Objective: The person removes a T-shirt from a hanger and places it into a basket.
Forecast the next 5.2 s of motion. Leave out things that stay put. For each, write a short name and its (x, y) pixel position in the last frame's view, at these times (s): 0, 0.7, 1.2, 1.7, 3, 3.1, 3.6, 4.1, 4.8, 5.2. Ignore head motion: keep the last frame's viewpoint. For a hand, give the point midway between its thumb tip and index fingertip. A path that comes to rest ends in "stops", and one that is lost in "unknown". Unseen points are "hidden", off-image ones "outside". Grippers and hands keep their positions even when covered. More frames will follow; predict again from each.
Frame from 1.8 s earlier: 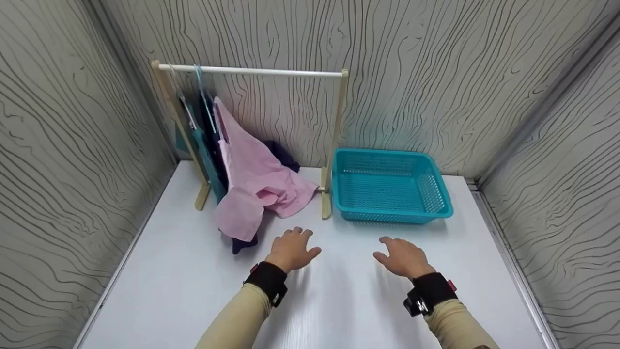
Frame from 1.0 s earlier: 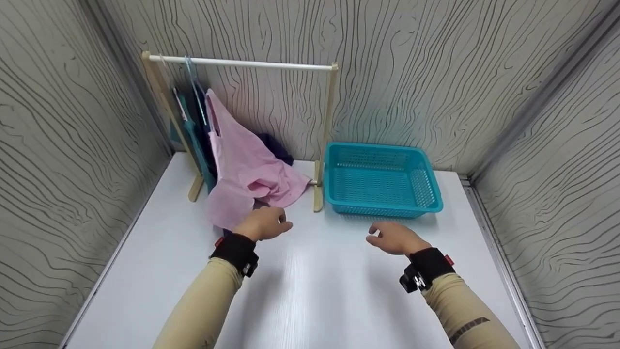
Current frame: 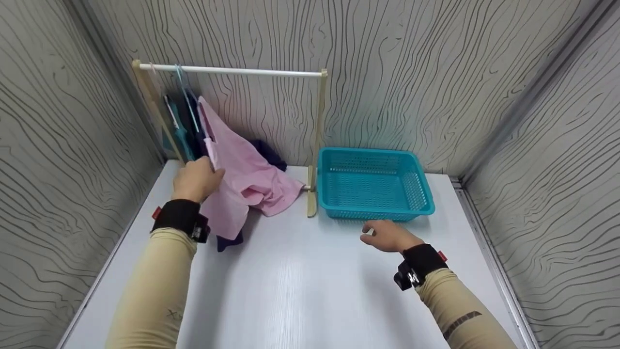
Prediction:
pink T-shirt: (240, 173) (246, 173) (243, 174) (236, 170) (289, 229) (300, 232) (325, 235) stops
blue wire hanger: (191, 103) (194, 103) (218, 95) (235, 97) (312, 192) (319, 189) (350, 184) (338, 202) (309, 203) (304, 202)
left hand: (224, 179) (231, 160) (229, 145) (223, 153) (256, 207) (267, 203) (321, 202) (339, 215) (309, 217) (304, 216)
right hand: (369, 244) (371, 252) (372, 254) (369, 254) (344, 232) (348, 225) (374, 211) (364, 217) (391, 223) (392, 226)

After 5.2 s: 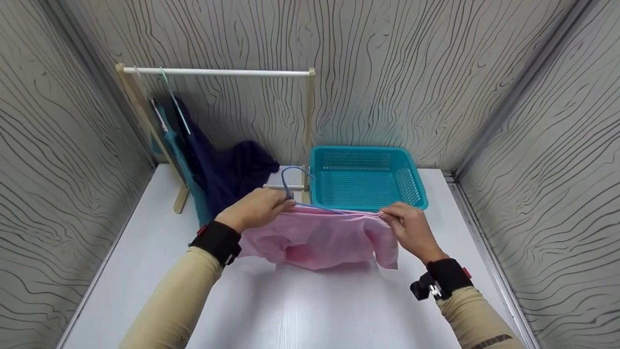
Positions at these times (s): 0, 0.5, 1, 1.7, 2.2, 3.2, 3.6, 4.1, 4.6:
pink T-shirt: (323, 238) (324, 244) (324, 241) (324, 247) (313, 247) (305, 268) (303, 274) (296, 274) (297, 275)
blue wire hanger: (297, 203) (302, 204) (297, 205) (295, 205) (308, 194) (329, 183) (325, 173) (272, 172) (254, 131)
left hand: (298, 217) (300, 218) (296, 220) (294, 220) (307, 212) (336, 199) (331, 187) (282, 178) (264, 128)
right hand: (386, 223) (381, 233) (388, 237) (382, 239) (357, 235) (320, 264) (323, 268) (338, 272) (348, 291)

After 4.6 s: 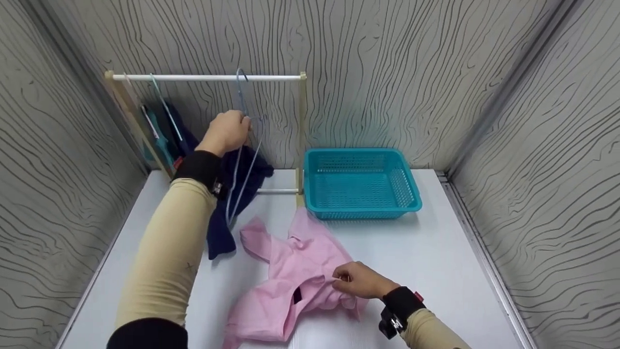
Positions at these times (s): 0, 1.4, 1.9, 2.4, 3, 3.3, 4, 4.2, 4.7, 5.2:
pink T-shirt: (293, 279) (293, 275) (287, 277) (295, 276) (297, 288) (302, 293) (342, 258) (354, 229) (367, 169) (348, 179)
blue wire hanger: (246, 136) (269, 128) (276, 121) stops
left hand: (256, 133) (255, 153) (234, 245) (246, 265) (255, 260) (261, 260) (266, 258) (268, 258) (260, 260) (254, 264)
right hand: (344, 294) (338, 280) (312, 260) (290, 290) (315, 292) (318, 283) (360, 243) (372, 212) (390, 154) (365, 167)

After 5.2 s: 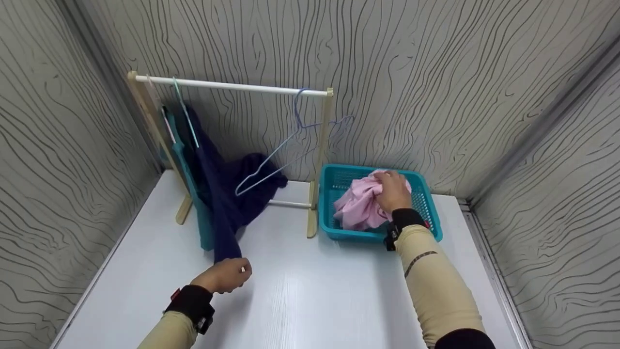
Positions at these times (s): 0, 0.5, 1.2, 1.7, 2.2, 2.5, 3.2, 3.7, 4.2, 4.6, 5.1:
navy T-shirt: (227, 189) (227, 189) (227, 189) (227, 189) (227, 189) (227, 189) (236, 198) (224, 205) (218, 210) (210, 204) (210, 210)
mint green hanger: (184, 110) (184, 110) (184, 110) (184, 110) (184, 110) (184, 110) (186, 109) (194, 102) (200, 115) (199, 119) (212, 133)
left hand: (258, 283) (261, 284) (267, 277) (253, 250) (216, 200) (223, 188) (226, 175) (207, 166) (202, 174) (189, 177) (182, 187)
right hand: (384, 191) (394, 221) (373, 240) (376, 263) (376, 289) (373, 297) (374, 305) (374, 308) (372, 312) stops

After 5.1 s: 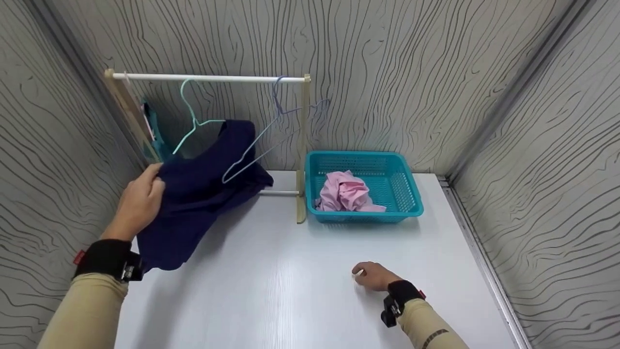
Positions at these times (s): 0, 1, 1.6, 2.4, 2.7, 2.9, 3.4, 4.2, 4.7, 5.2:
navy T-shirt: (201, 188) (196, 221) (233, 218) (317, 224) (321, 234) (320, 239) (315, 240) (311, 241) (305, 251) (300, 259)
mint green hanger: (196, 125) (212, 200) (258, 200) (337, 185) (332, 193) (323, 199) (309, 204) (298, 198) (314, 189) (318, 182)
left hand: (170, 178) (171, 233) (212, 211) (296, 200) (314, 204) (324, 210) (308, 217) (294, 215) (313, 206) (320, 198)
right hand: (362, 285) (361, 286) (344, 246) (374, 219) (371, 220) (366, 222) (375, 227) (388, 231) (354, 237) (332, 263)

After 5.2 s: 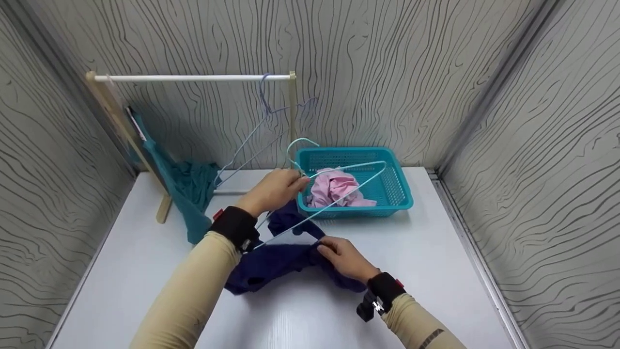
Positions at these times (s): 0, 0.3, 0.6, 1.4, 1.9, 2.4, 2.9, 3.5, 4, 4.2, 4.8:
navy T-shirt: (294, 256) (290, 261) (291, 264) (294, 266) (295, 265) (295, 264) (290, 265) (288, 265) (293, 275) (298, 276) (314, 279)
mint green hanger: (309, 178) (278, 173) (246, 168) (267, 122) (272, 113) (271, 120) stops
left hand: (312, 194) (281, 190) (253, 183) (273, 127) (275, 119) (272, 132) (248, 150) (248, 245) (252, 255) (256, 256) (262, 258)
right hand: (326, 258) (335, 274) (336, 279) (350, 288) (357, 290) (354, 291) (341, 265) (306, 250) (312, 277) (322, 276) (345, 264)

